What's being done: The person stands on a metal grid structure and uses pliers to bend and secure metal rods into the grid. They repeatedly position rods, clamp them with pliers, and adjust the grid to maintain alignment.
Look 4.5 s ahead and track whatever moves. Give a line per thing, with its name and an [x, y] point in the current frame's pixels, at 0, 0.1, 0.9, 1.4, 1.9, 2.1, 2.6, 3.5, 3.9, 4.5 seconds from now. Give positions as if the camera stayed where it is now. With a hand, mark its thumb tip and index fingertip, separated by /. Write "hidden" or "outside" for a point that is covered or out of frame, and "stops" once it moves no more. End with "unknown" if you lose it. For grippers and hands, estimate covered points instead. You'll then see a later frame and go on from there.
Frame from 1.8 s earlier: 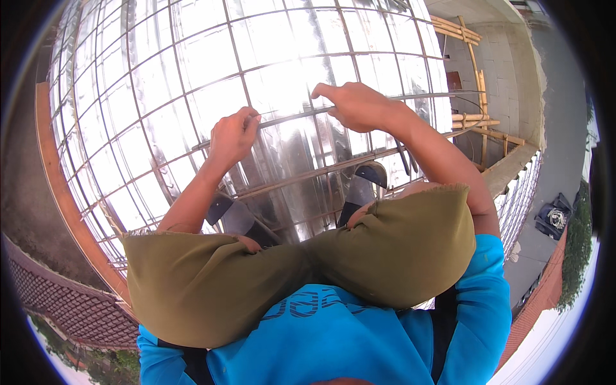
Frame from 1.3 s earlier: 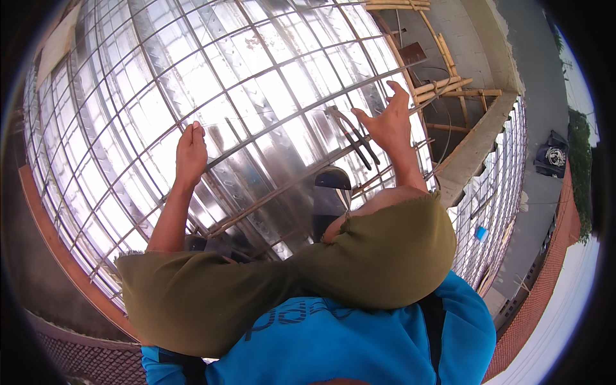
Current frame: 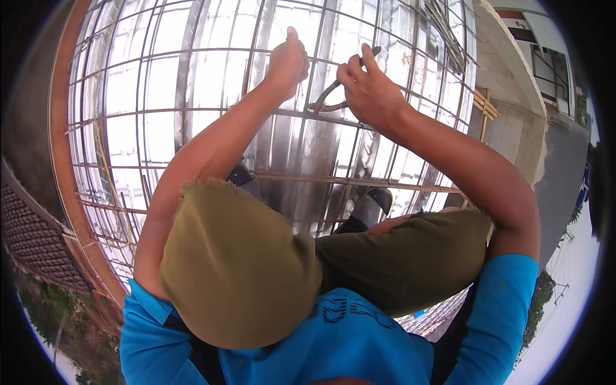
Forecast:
black-handled metal pliers: [337, 94] [334, 95] [330, 104] [358, 85] [355, 108] [350, 99] [362, 105] [384, 116] [371, 156] [393, 141]
thin tie wire: [287, 31] [283, 33] hidden hidden hidden hidden hidden [347, 71] [344, 81] [339, 98]
left hand: [284, 31]/[288, 56] [287, 30]/[293, 55] [332, 113]/[334, 86] [352, 111]/[345, 102] [364, 122]/[355, 103] [361, 116]/[351, 109] [344, 101]/[340, 99] [347, 83]/[339, 74] [351, 117]/[361, 117] [331, 88]/[331, 100]
right hand: [362, 96]/[365, 85] [358, 97]/[360, 85] [352, 113]/[355, 104] [355, 100]/[349, 85] [372, 114]/[373, 107] [368, 99]/[363, 91] [350, 73]/[352, 73] [392, 135]/[404, 147] [381, 154]/[362, 155] [383, 170]/[377, 150]

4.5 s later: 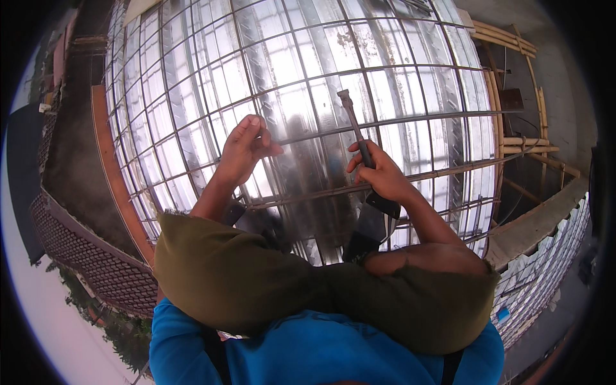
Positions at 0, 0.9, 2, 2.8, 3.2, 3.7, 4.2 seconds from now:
black-handled metal pliers: [358, 135] [330, 159] [379, 171] [403, 185] stops
thin tie wire: [268, 123] [234, 76] [274, 148] [442, 98] [391, 132] [375, 128] [378, 128]
left hand: [253, 121]/[262, 128] [229, 79]/[228, 83] [264, 145]/[268, 149] [430, 97]/[427, 92] [351, 118]/[352, 113] [358, 118]/[359, 113] [364, 123]/[360, 119]
right hand: [360, 170]/[349, 151] [348, 176]/[341, 148] [394, 192]/[396, 167] [458, 114]/[448, 106] [402, 145]/[400, 147] [385, 135]/[380, 138] [388, 138]/[385, 136]

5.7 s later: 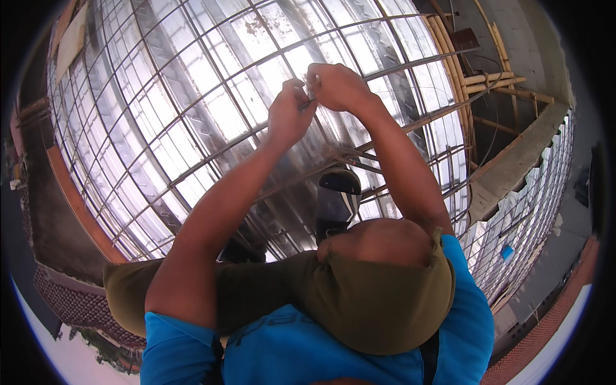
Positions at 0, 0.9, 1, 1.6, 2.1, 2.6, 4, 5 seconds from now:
black-handled metal pliers: [352, 157] [352, 157] [352, 157] [352, 157] [352, 157] [357, 155] [337, 84] hidden
thin tie wire: [308, 89] [317, 99] [317, 110] [313, 89] [342, 88] [338, 74] [301, 35] hidden
left hand: [315, 104]/[300, 85] [308, 102]/[307, 98] [308, 101]/[306, 98] [301, 100]/[301, 88] [342, 107]/[340, 97] [339, 69]/[337, 77] [306, 38]/[316, 53] [365, 105]/[365, 92]
right hand: [313, 82]/[315, 83] [332, 101]/[331, 99] [330, 118]/[328, 114] [327, 93]/[326, 87] [386, 163]/[376, 151] [378, 175]/[379, 171] [361, 96]/[355, 76] [355, 107]/[331, 66]

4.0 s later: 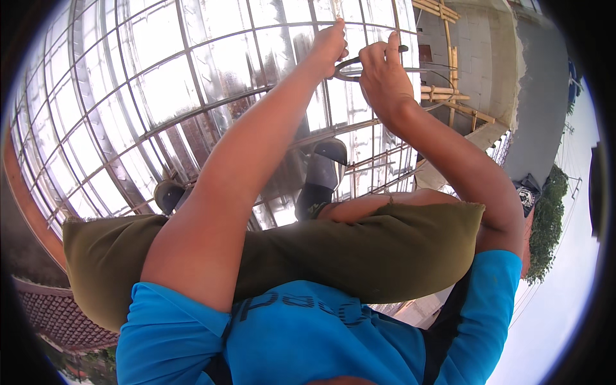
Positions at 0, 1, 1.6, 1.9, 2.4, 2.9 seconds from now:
black-handled metal pliers: [358, 68] hidden [386, 99] [375, 97] [379, 97] [379, 82]
left hand: [342, 21]/[345, 36] [375, 92]/[375, 81] [378, 94]/[384, 65] [378, 101]/[379, 92] [377, 101]/[383, 92] [388, 94]/[387, 81]
right hand: [381, 84]/[380, 68] [390, 92]/[382, 56] [408, 99]/[400, 81] [388, 119]/[397, 113] [385, 119]/[393, 105] [402, 91]/[406, 91]

